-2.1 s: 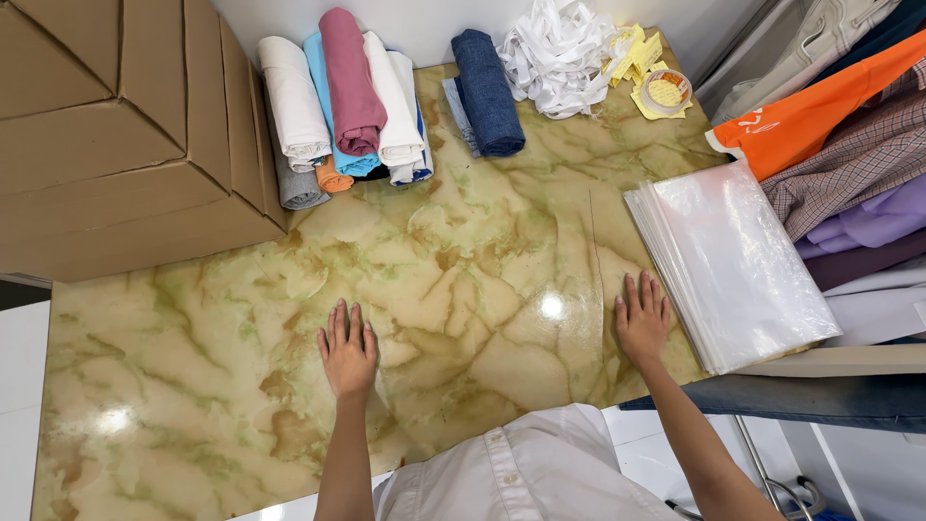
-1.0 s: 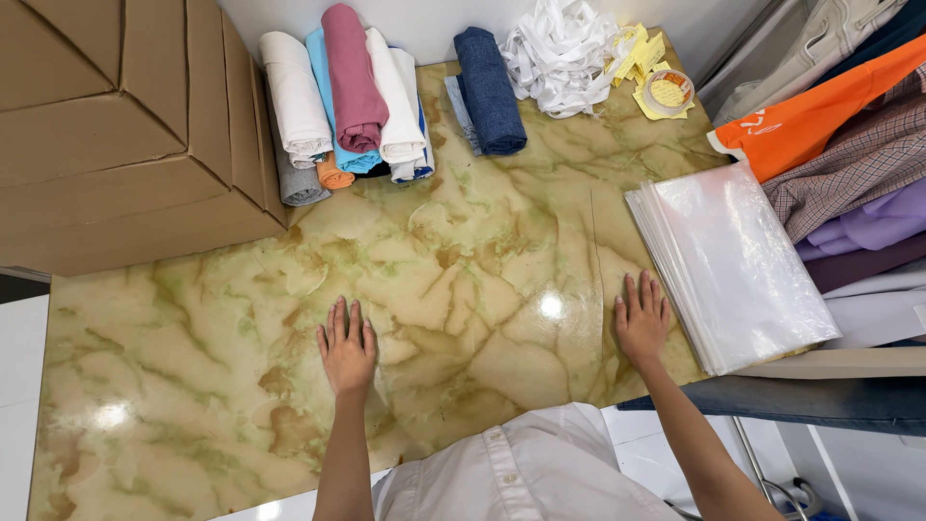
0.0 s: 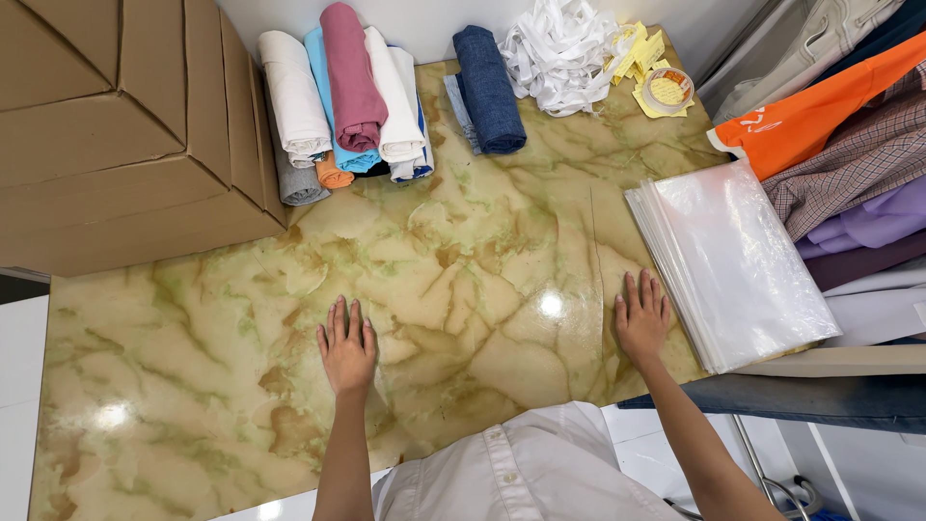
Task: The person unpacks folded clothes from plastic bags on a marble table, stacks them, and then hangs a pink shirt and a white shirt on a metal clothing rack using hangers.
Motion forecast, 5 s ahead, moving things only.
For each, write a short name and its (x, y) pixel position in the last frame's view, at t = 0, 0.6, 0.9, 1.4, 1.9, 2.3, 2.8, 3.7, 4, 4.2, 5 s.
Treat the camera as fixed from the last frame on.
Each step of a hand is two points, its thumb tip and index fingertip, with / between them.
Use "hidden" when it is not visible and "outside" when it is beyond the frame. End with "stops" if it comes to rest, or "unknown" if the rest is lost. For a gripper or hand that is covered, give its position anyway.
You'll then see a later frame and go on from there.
pink T-shirt: (353, 77) (353, 77) (353, 77) (353, 77) (353, 77) (348, 78) (356, 88) (722, 257) (811, 383) (837, 459) outside
right hand: (618, 296)/(626, 272) (618, 296)/(626, 271) (620, 296)/(628, 271) (626, 252)/(630, 235) (529, 152)/(522, 156) (505, 139)/(496, 153) (498, 135)/(490, 142) (750, 263)/(756, 242) (904, 405)/(863, 386) outside/(918, 472) outside

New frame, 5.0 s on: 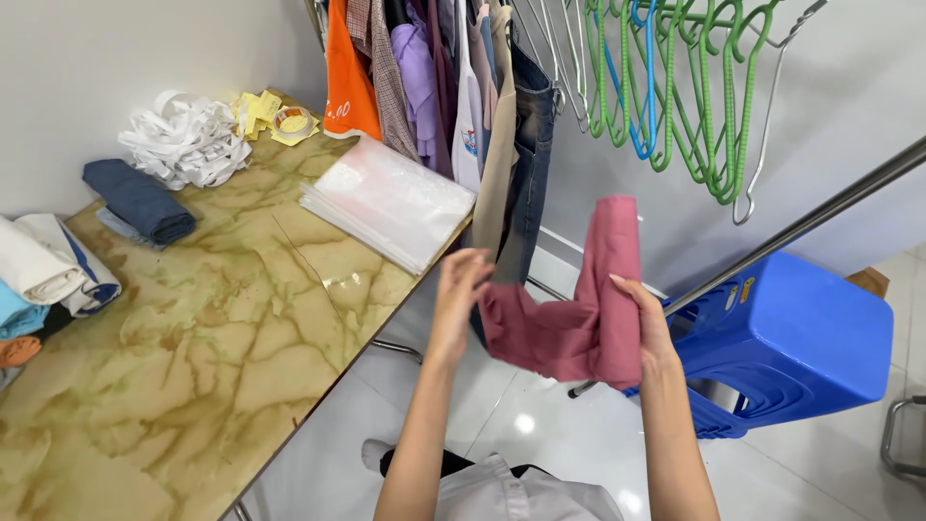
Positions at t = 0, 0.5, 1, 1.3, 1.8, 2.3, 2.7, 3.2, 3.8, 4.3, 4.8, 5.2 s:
pink T-shirt: (582, 311) (555, 292) (558, 279) (567, 303) (557, 319) (535, 304) (534, 301) (537, 271) (454, 237) (426, 214) (457, 219) (458, 254)
silver wire hanger: (576, 72) (576, 72) (576, 72) (576, 72) (576, 72) (576, 72) (576, 72) (576, 72) (576, 72) outside outside (586, 5)
left hand: (482, 257)/(479, 252) (580, 293)/(547, 276) (545, 250)/(588, 276) (597, 292)/(555, 272) (551, 298)/(546, 269) (528, 281)/(505, 259) (546, 285)/(542, 275) (456, 205)/(466, 199) (475, 132)/(489, 132) (428, 109)/(444, 112) (455, 128)/(470, 131) (455, 148)/(469, 149)
right hand: (610, 270)/(601, 275) (579, 257)/(571, 274) (594, 264)/(582, 248) (603, 268)/(568, 255) (594, 275)/(576, 276) (551, 298)/(560, 279) (567, 276)/(559, 271) (640, 224)/(628, 227) (575, 95)/(589, 63) (573, 46)/(565, 61) (587, 45)/(580, 64) (593, 156)/(595, 183)

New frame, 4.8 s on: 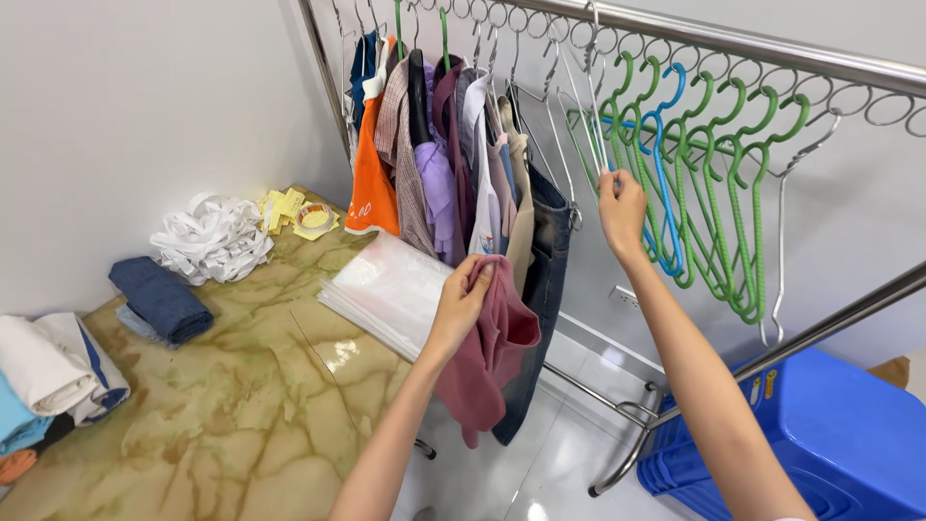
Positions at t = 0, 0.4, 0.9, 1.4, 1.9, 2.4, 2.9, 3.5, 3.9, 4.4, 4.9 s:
pink T-shirt: (488, 344) (491, 382) (505, 398) (508, 375) (490, 367) (482, 356) (493, 356) (485, 363) (483, 366) (488, 367) (480, 366)
silver wire hanger: (593, 113) (620, 173) (616, 198) (605, 168) (596, 138) (575, 145) (572, 141) stops
left hand: (489, 263)/(504, 264) (488, 280)/(501, 279) (508, 296)/(519, 300) (503, 273)/(516, 273) (489, 267)/(502, 267) (495, 260)/(508, 264) (498, 263)/(511, 266) (492, 266)/(505, 268) (487, 270)/(501, 272) (490, 270)/(503, 273) (479, 274)/(493, 276)
right hand: (607, 175)/(600, 191) (618, 275)/(622, 301) (617, 264)/(618, 291) (603, 236)/(602, 261) (600, 176)/(591, 198) (582, 179)/(582, 184) (586, 203)/(593, 177) (602, 181)/(588, 188) (600, 177)/(585, 182) (601, 182)/(595, 182) (581, 188)/(587, 196)

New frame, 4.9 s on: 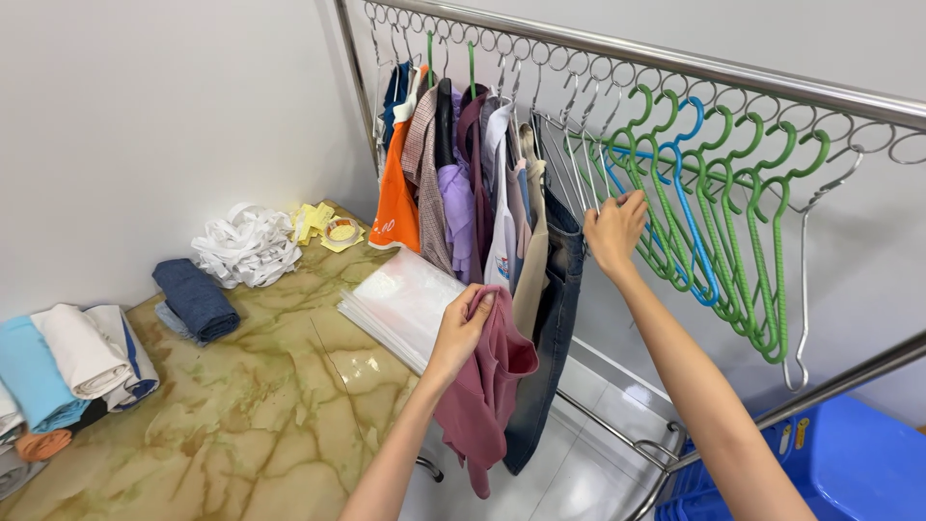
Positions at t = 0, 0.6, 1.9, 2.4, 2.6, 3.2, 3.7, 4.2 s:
pink T-shirt: (485, 384) (486, 389) (483, 411) (508, 455) (518, 470) (558, 433) (620, 470) (592, 474)
silver wire hanger: (587, 166) (601, 158) (618, 329) (690, 329) (634, 365) (604, 386) (615, 405) (613, 393)
left hand: (490, 292)/(503, 295) (497, 292)/(511, 294) (488, 308)/(500, 308) (534, 376)/(542, 377) (547, 391)/(563, 388) (472, 345)/(468, 369) (532, 403)/(531, 396) (533, 381)/(528, 379)
right hand: (598, 215)/(605, 223) (605, 213)/(612, 228) (653, 314)/(631, 337) (690, 329)/(667, 374) (661, 346)/(637, 391) (647, 370)/(650, 399) (617, 394)/(607, 387) (714, 447)/(709, 439)

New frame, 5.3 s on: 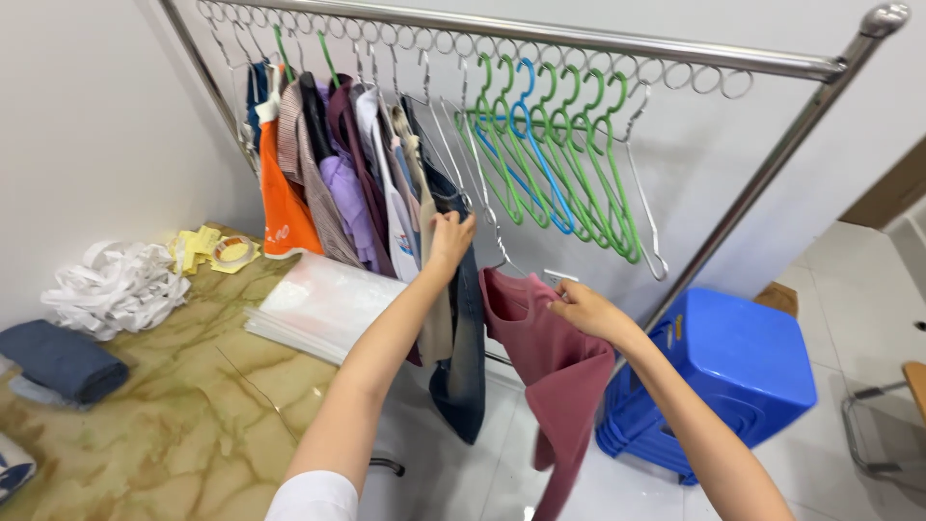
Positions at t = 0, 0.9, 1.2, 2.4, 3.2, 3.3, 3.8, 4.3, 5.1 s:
pink T-shirt: (553, 369) (451, 233) (444, 198) (444, 198) (459, 211) stops
silver wire hanger: (524, 287) (448, 129) (446, 81) (449, 113) hidden hidden hidden hidden hidden
left hand: (461, 234)/(471, 225) (437, 234)/(442, 233) (439, 234)/(443, 232) (443, 232)/(446, 230) (416, 285)/(421, 286) (398, 291)/(405, 292) (216, 358)/(230, 350) outside outside
right hand: (553, 305)/(555, 305) (456, 163)/(462, 167) (452, 141)/(460, 141) (468, 214)/(467, 190) (471, 299)/(481, 266) (470, 286)/(475, 263) (371, 265)/(370, 263) (96, 339)/(102, 335) (13, 397)/(21, 392)

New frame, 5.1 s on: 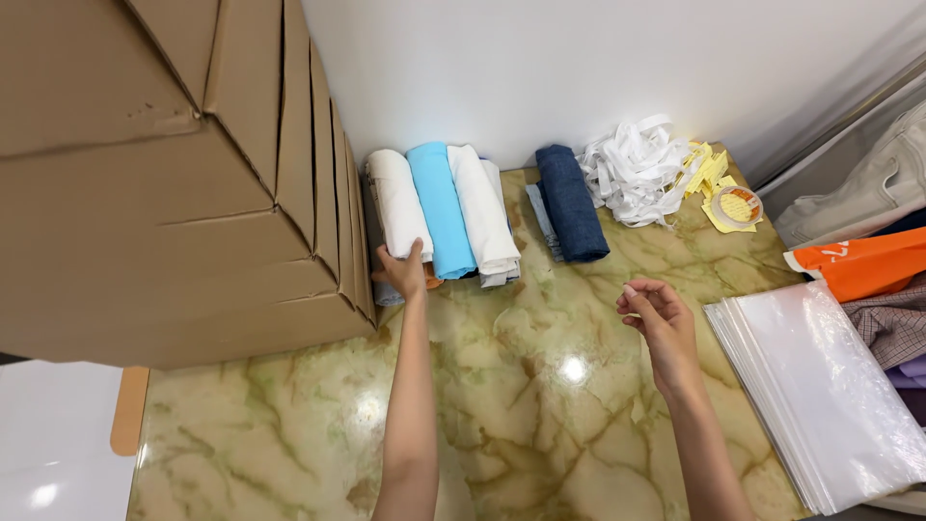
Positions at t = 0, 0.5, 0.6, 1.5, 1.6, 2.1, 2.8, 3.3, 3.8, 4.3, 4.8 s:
white shirt: (398, 205) (392, 217) (402, 229) outside outside outside outside outside outside outside outside
left hand: (424, 238)/(386, 244) (407, 243)/(377, 251) (418, 249)/(386, 261) outside outside outside outside outside outside outside outside
right hand: (628, 291)/(628, 287) (679, 319)/(675, 313) (700, 329)/(696, 321) outside outside outside outside outside outside outside outside

